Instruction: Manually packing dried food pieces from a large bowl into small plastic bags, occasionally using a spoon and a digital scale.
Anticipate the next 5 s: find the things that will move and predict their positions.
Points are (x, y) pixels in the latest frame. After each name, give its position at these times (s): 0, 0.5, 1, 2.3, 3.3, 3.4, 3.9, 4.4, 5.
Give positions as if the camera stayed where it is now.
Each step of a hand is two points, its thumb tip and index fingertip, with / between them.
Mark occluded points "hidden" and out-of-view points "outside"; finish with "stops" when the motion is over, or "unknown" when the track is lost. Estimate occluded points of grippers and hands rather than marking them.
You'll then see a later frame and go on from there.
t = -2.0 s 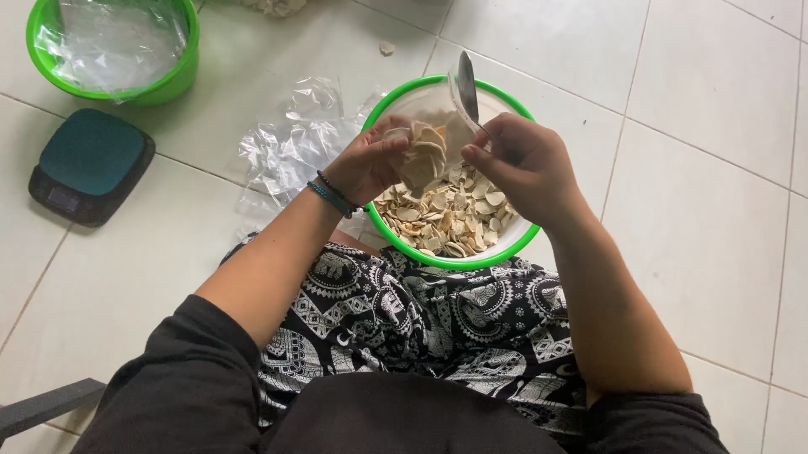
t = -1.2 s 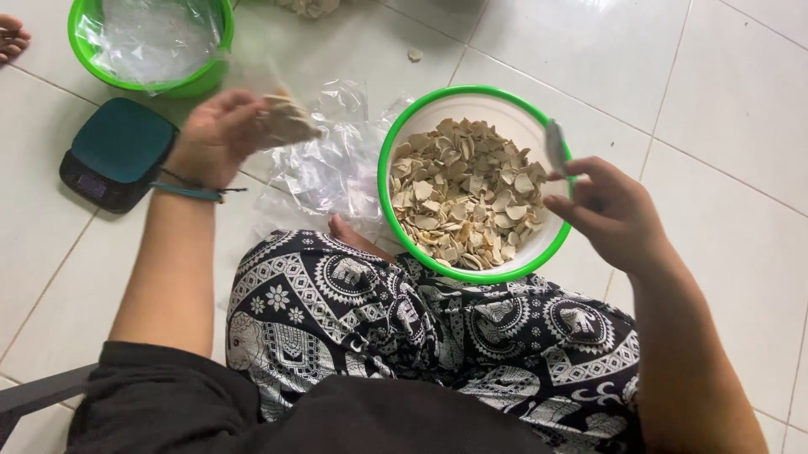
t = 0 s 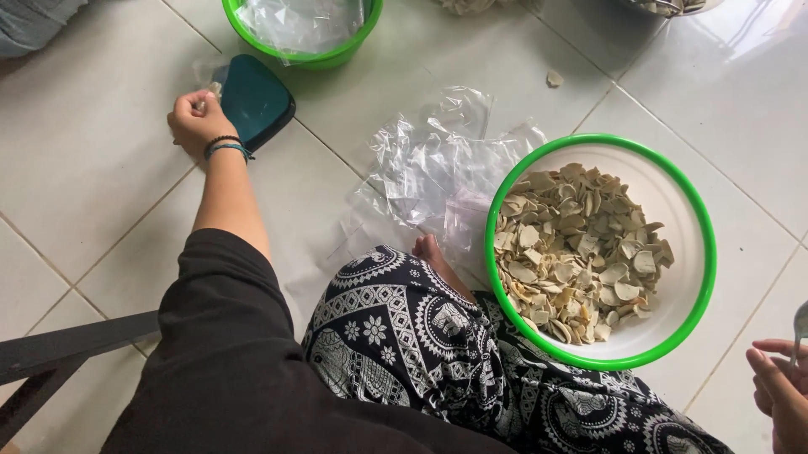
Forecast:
metal spoon: (799, 337) (801, 337) (803, 337) (787, 320) hidden hidden (607, 262) (690, 289) (637, 281)
small clear plastic bag: (212, 88) (228, 112) (230, 114) (279, 109) (648, 247) (632, 238) (577, 223) (582, 287) (596, 297)
left hand: (205, 100)/(211, 97) (271, 121)/(242, 107) (329, 190)/(321, 180) (269, 102)/(270, 102) (606, 273)/(662, 151) (600, 263)/(638, 154) (551, 249)/(581, 185) (540, 302)/(596, 242) (564, 321)/(609, 281)
right hand: (752, 354)/(756, 348) (753, 357)/(757, 352) (753, 356)/(760, 352) (738, 350)/(742, 348) (581, 255)/(569, 260) (573, 254)/(560, 259) (626, 271)/(622, 281) (726, 309)/(715, 300) (676, 282)/(691, 290)

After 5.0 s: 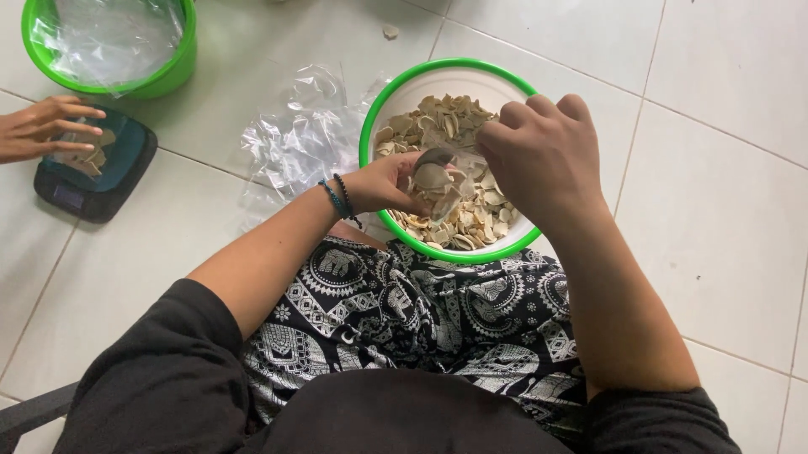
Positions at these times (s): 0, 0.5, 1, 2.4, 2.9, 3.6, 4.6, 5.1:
metal spoon: (454, 154) (525, 131) hidden (527, 205) (527, 204) (526, 203) (527, 207) (524, 210)
small clear plastic bag: (439, 184) (414, 139) (351, 100) (86, 137) (79, 153) (79, 153) (88, 144) (77, 140)
left hand: (430, 217)/(452, 169) (406, 182)/(423, 116) (362, 123)/(359, 82) (99, 151)/(76, 131) (153, 141)/(115, 116) (302, 250)/(299, 231) (133, 157)/(119, 140) (77, 153)/(79, 149)
right hand: (482, 142)/(492, 143) (560, 126)/(558, 131) (527, 171)/(522, 189) (534, 197)/(539, 203) (536, 198)/(542, 202) (536, 201)/(543, 207) (537, 205)/(542, 211) (533, 206)/(539, 213)

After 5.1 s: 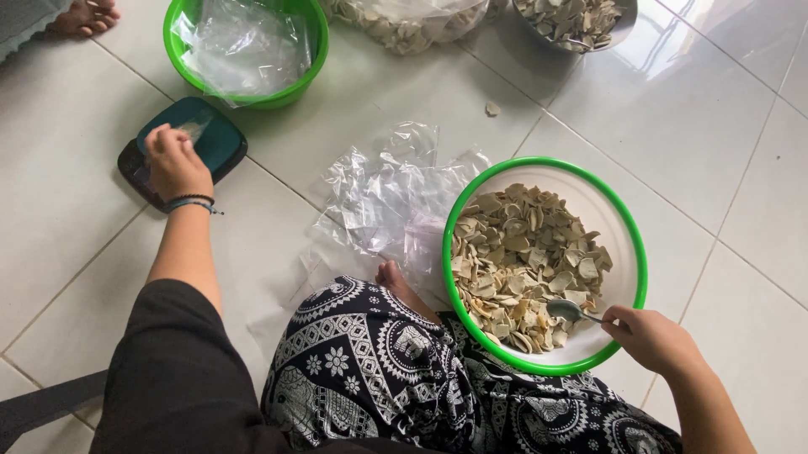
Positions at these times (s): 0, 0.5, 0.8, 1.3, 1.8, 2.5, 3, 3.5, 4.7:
metal spoon: (581, 314) (565, 314) (565, 310) (571, 304) (577, 298) (577, 298) (577, 298) (577, 298) (556, 297)
small clear plastic bag: (187, 132) (198, 207) (352, 248) outside outside (726, 372) (653, 345) (653, 335) (686, 354)
left hand: (180, 143)/(184, 141) (159, 214)/(157, 213) (297, 230)/(300, 224) (680, 429)/(682, 429) (602, 406)/(635, 405) (561, 247)/(566, 233) (530, 225)/(533, 218) (534, 230)/(536, 219) (430, 220)/(396, 219)
right hand: (606, 324)/(608, 331) (593, 333)/(597, 342) (600, 334)/(594, 316) (671, 450)/(723, 402) outside (748, 373)/(741, 361) (678, 340)/(676, 340) (689, 339)/(682, 316) (576, 310)/(574, 299)

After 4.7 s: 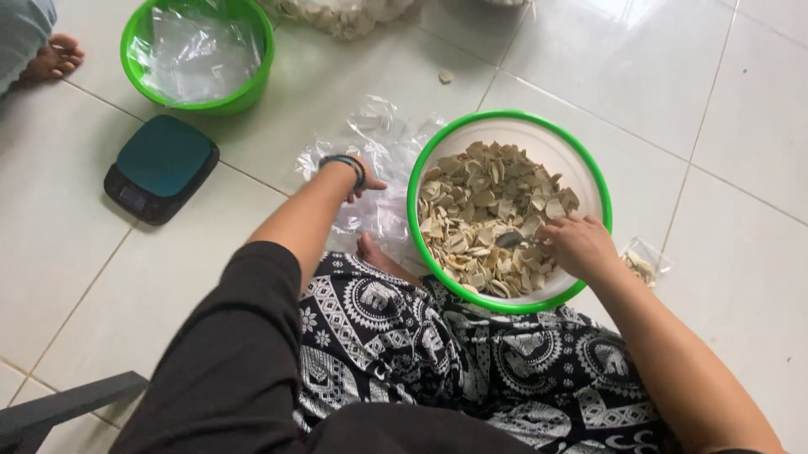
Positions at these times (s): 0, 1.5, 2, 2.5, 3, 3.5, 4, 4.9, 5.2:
metal spoon: (523, 240) (534, 238) (540, 238) (537, 237) (566, 198) (531, 206) (543, 211) (500, 207) (517, 213)
small clear plastic bag: (379, 189) (442, 118) (504, 192) (490, 192) (472, 181) (503, 207) (523, 218) (483, 198) (478, 193)
left hand: (388, 185)/(360, 192) (423, 127)/(422, 117) (485, 200)/(485, 191) (476, 192)/(479, 183) (460, 181)/(458, 178) (486, 198)/(487, 195) (521, 255)/(533, 225) (469, 158)/(469, 155) (458, 152)/(458, 150)
right hand: (543, 248)/(541, 238) (554, 246)/(562, 235) (520, 204)/(521, 197) (553, 251)/(562, 240) (606, 212)/(604, 207) (560, 219)/(564, 221) (567, 218)/(562, 203) (524, 226)/(543, 207) (544, 231)/(548, 214)

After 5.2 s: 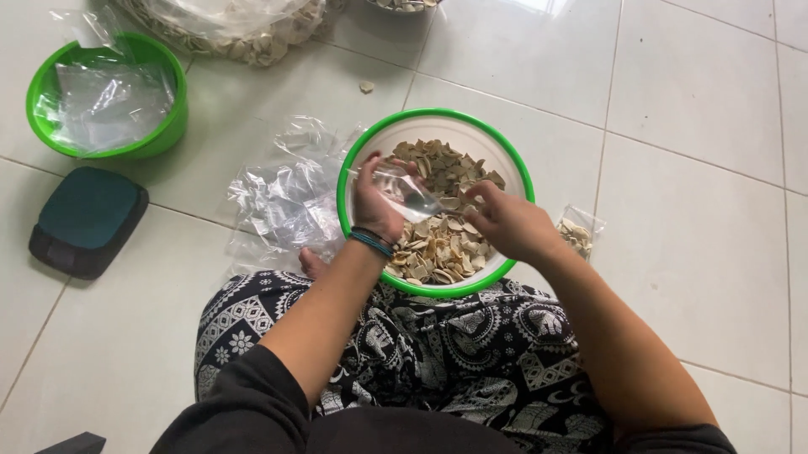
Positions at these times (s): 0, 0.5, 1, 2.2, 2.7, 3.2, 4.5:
metal spoon: (438, 206) (502, 179) hidden (486, 209) (445, 183) (466, 193) (477, 207)
small clear plastic bag: (403, 193) (333, 152) (349, 162) (417, 199) (415, 193) (363, 166) (415, 202)
left hand: (374, 157)/(376, 156) (298, 132)/(305, 136) (315, 139)/(326, 142) (383, 175)/(390, 181) (383, 175)/(396, 182) (327, 159)/(348, 154) (384, 176)/(398, 185)
right hand: (464, 218)/(468, 201) (523, 180)/(519, 180) (513, 208)/(507, 213) (496, 209)/(495, 210) (474, 192)/(470, 195) (487, 193)/(484, 192) (493, 210)/(492, 207)

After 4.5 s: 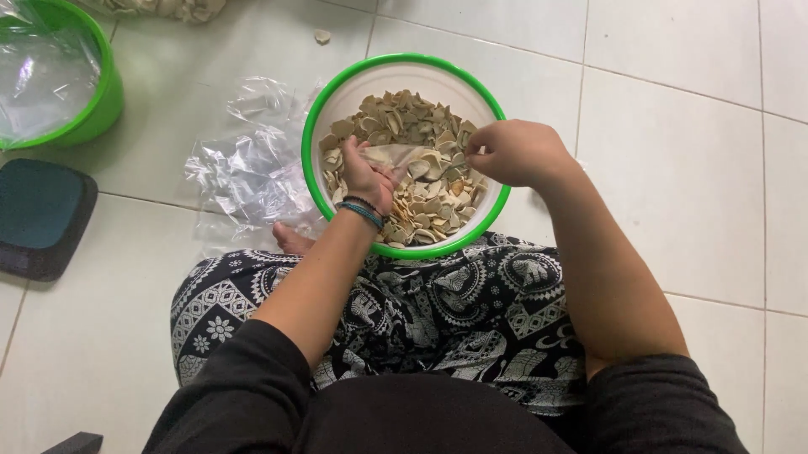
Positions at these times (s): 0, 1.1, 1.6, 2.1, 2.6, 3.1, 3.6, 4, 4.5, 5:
metal spoon: (454, 158) hidden hidden hidden hidden hidden hidden (452, 168) (462, 152) (434, 142)
small clear plastic bag: (389, 159) (348, 128) (356, 131) (358, 132) (358, 134) (359, 136) (359, 136) (365, 140) (391, 154) (398, 153)
left hand: (351, 133)/(369, 143) (305, 120)/(335, 113) (314, 121)/(334, 120) (315, 120)/(333, 120) (315, 121)/(333, 121) (320, 121)/(335, 122) (321, 122)/(336, 123) (327, 125)/(342, 127) (353, 139)/(369, 140) (363, 140)/(381, 147)
right hand: (471, 159)/(470, 156) (446, 183)/(446, 187) (455, 179)/(456, 186) (427, 179)/(421, 179) (433, 195)/(442, 196) (427, 198)/(430, 199) (427, 192)/(428, 193) (461, 165)/(459, 163) (471, 152)/(472, 151) (448, 153)/(453, 153)

